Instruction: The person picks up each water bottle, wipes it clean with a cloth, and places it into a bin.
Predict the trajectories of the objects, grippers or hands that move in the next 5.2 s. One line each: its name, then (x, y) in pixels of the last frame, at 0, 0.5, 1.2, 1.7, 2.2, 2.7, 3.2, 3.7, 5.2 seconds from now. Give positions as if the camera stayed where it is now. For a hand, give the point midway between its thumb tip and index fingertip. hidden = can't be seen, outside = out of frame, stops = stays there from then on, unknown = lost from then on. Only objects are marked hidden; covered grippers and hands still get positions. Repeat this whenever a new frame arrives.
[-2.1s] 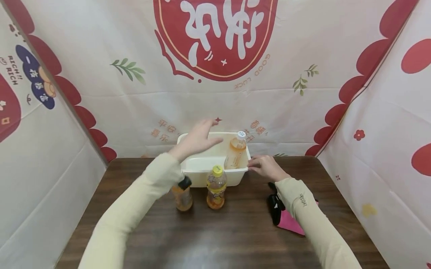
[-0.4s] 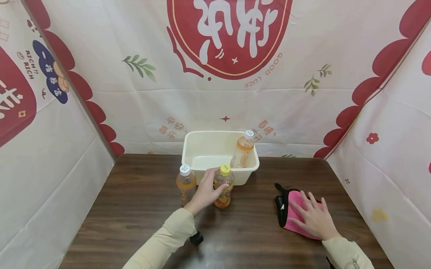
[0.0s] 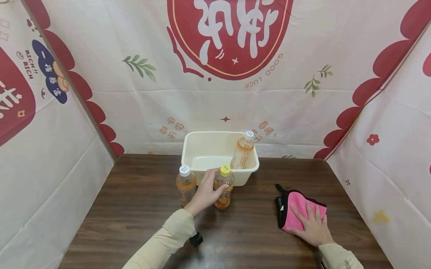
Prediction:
pink and black cloth: (299, 211) (300, 210) (300, 200) (246, 177) (236, 182) (232, 200) (232, 180) (231, 200) (232, 204)
right hand: (296, 216) (299, 214) (306, 205) (258, 186) (242, 191) (239, 206) (243, 189) (239, 207) (238, 208)

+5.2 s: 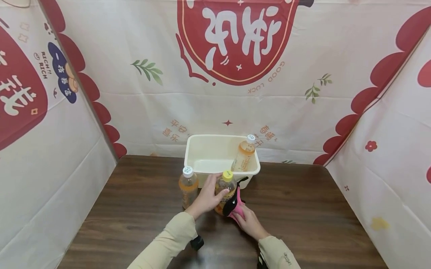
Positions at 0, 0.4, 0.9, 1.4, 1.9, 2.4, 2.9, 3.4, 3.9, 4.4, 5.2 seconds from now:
pink and black cloth: (234, 204) (240, 183) (234, 203) (243, 212) (239, 182) (236, 204) (239, 196) (239, 183) (235, 206) (239, 181) (237, 206)
right hand: (239, 210) (246, 193) (239, 207) (248, 218) (247, 191) (241, 208) (244, 206) (243, 193) (238, 213) (246, 189) (243, 213)

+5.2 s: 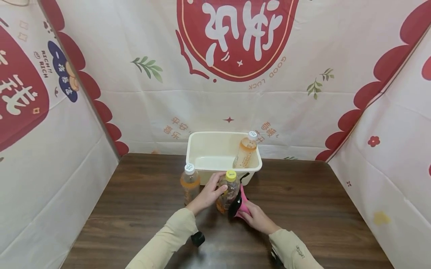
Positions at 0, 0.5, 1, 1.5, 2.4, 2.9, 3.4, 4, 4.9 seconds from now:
pink and black cloth: (239, 203) (239, 177) (239, 200) (243, 204) (243, 190) (240, 203) (240, 176) (240, 206) (244, 185)
right hand: (244, 210) (247, 185) (243, 205) (248, 213) (248, 198) (245, 211) (249, 189) (243, 213) (248, 195)

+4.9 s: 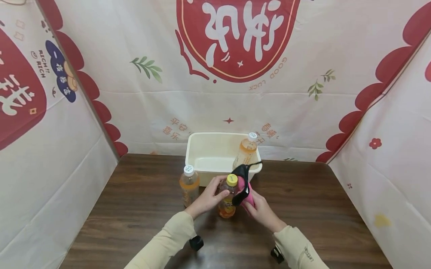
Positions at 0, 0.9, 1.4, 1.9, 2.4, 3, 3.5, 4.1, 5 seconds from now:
pink and black cloth: (244, 187) (241, 184) (240, 209) (245, 207) (244, 182) (240, 211) (246, 192) (244, 199) (242, 182)
right hand: (247, 197) (251, 196) (245, 212) (250, 213) (250, 195) (243, 215) (253, 204) (247, 206) (250, 193)

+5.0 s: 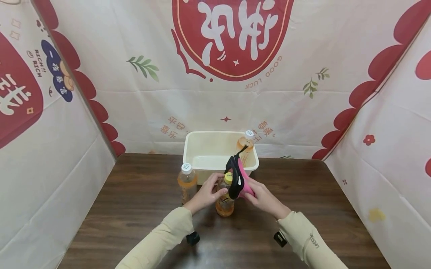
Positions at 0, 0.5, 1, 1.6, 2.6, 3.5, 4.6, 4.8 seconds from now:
yellow-capped drink bottle: (226, 196) (227, 194) (226, 195) (227, 195) (227, 195) (227, 195) (230, 139) (228, 140)
pink and black cloth: (238, 179) (238, 207) (242, 184) (238, 204) (269, 213) stops
left hand: (234, 183) (234, 182) (234, 183) (234, 183) (234, 183) (234, 183) (238, 122) (238, 125)
right hand: (247, 190) (240, 211) (251, 197) (241, 208) (275, 218) (260, 169) stops

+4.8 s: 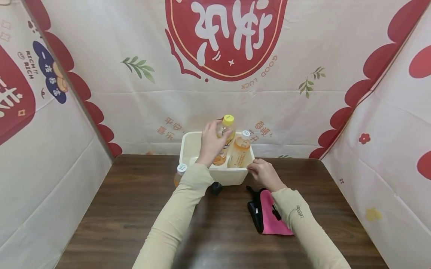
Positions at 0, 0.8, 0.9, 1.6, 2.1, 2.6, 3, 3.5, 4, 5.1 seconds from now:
yellow-capped drink bottle: (224, 140) (222, 151) (223, 152) (218, 152) stops
pink and black cloth: (269, 213) (269, 213) (269, 213) (269, 213) (269, 213) (269, 213) (269, 213) (269, 213) (270, 210) (230, 173)
left hand: (234, 125) (230, 141) (229, 141) (248, 167) (186, 168) (191, 174) stops
right hand: (254, 169) (254, 169) (254, 169) (254, 169) (254, 169) (253, 169) (255, 170) (270, 210) (272, 215) (240, 184)

